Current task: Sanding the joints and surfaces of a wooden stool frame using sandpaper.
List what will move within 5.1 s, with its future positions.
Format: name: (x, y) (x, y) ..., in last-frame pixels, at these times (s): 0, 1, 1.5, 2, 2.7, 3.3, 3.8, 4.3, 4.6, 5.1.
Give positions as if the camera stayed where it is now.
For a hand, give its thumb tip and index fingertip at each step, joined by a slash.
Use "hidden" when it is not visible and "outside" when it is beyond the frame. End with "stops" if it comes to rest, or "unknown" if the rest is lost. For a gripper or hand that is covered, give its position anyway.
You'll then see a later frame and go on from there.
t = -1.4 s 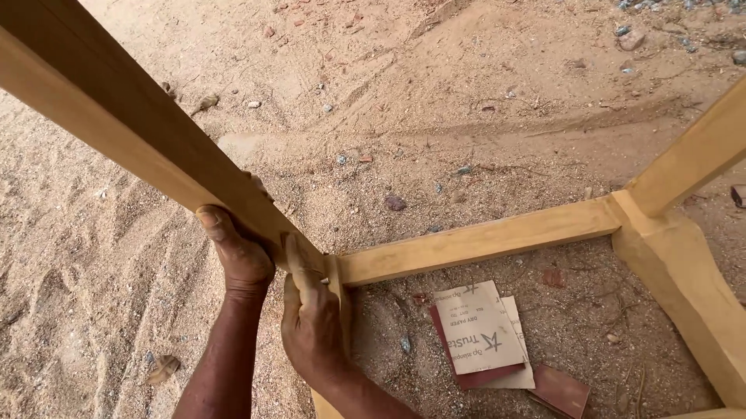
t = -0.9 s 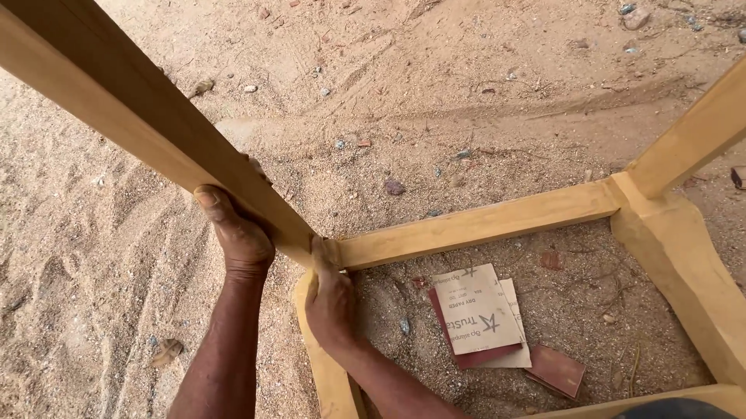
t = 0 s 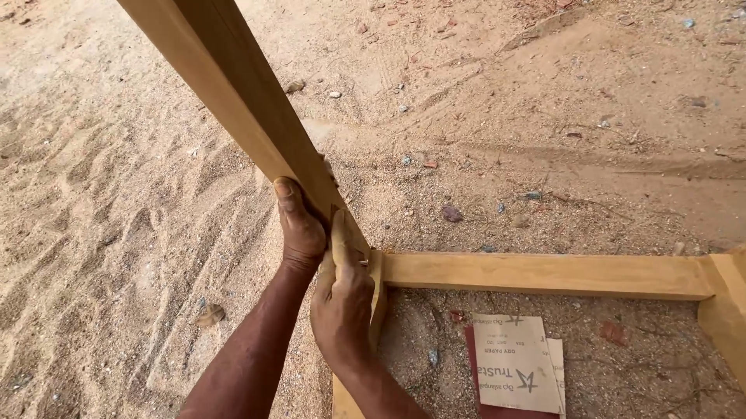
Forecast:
small reddish-brown sandpaper piece: (336, 215) (361, 241) (411, 264) (407, 275) (376, 243) (367, 253) (370, 233) (362, 251) (361, 259) (365, 244)
right hand: (333, 257)/(347, 218) (367, 258)/(368, 237) (416, 272)/(421, 251) (408, 275)/(417, 260) (378, 241)/(383, 232) (371, 261)/(370, 244) (371, 248)/(371, 233) (367, 264)/(367, 245) (367, 269)/(368, 251) (369, 259)/(370, 244)

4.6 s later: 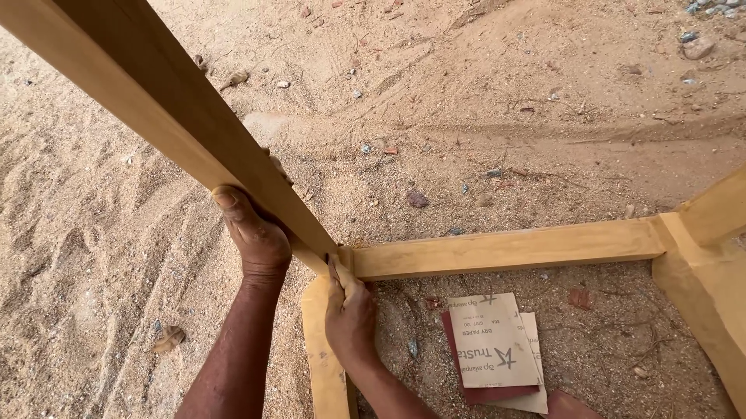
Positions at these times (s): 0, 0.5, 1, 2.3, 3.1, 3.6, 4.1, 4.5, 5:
small reddish-brown sandpaper piece: (328, 260) (330, 243) (334, 252) (334, 249) (322, 236) (327, 245) (322, 236) (332, 247) (318, 225)
left hand: (215, 194)/(264, 159) (214, 193)/(261, 158) (223, 194)/(268, 162) (227, 195)/(269, 175) (224, 193)/(267, 171) (224, 194)/(266, 176) stops
right hand: (334, 269)/(334, 250) (336, 258)/(335, 242) (340, 264)/(338, 248) (340, 253)/(337, 240) (333, 245)/(334, 230) (335, 252)/(335, 241) (331, 246)/(329, 231) (335, 250)/(334, 238) (326, 240)/(322, 231)

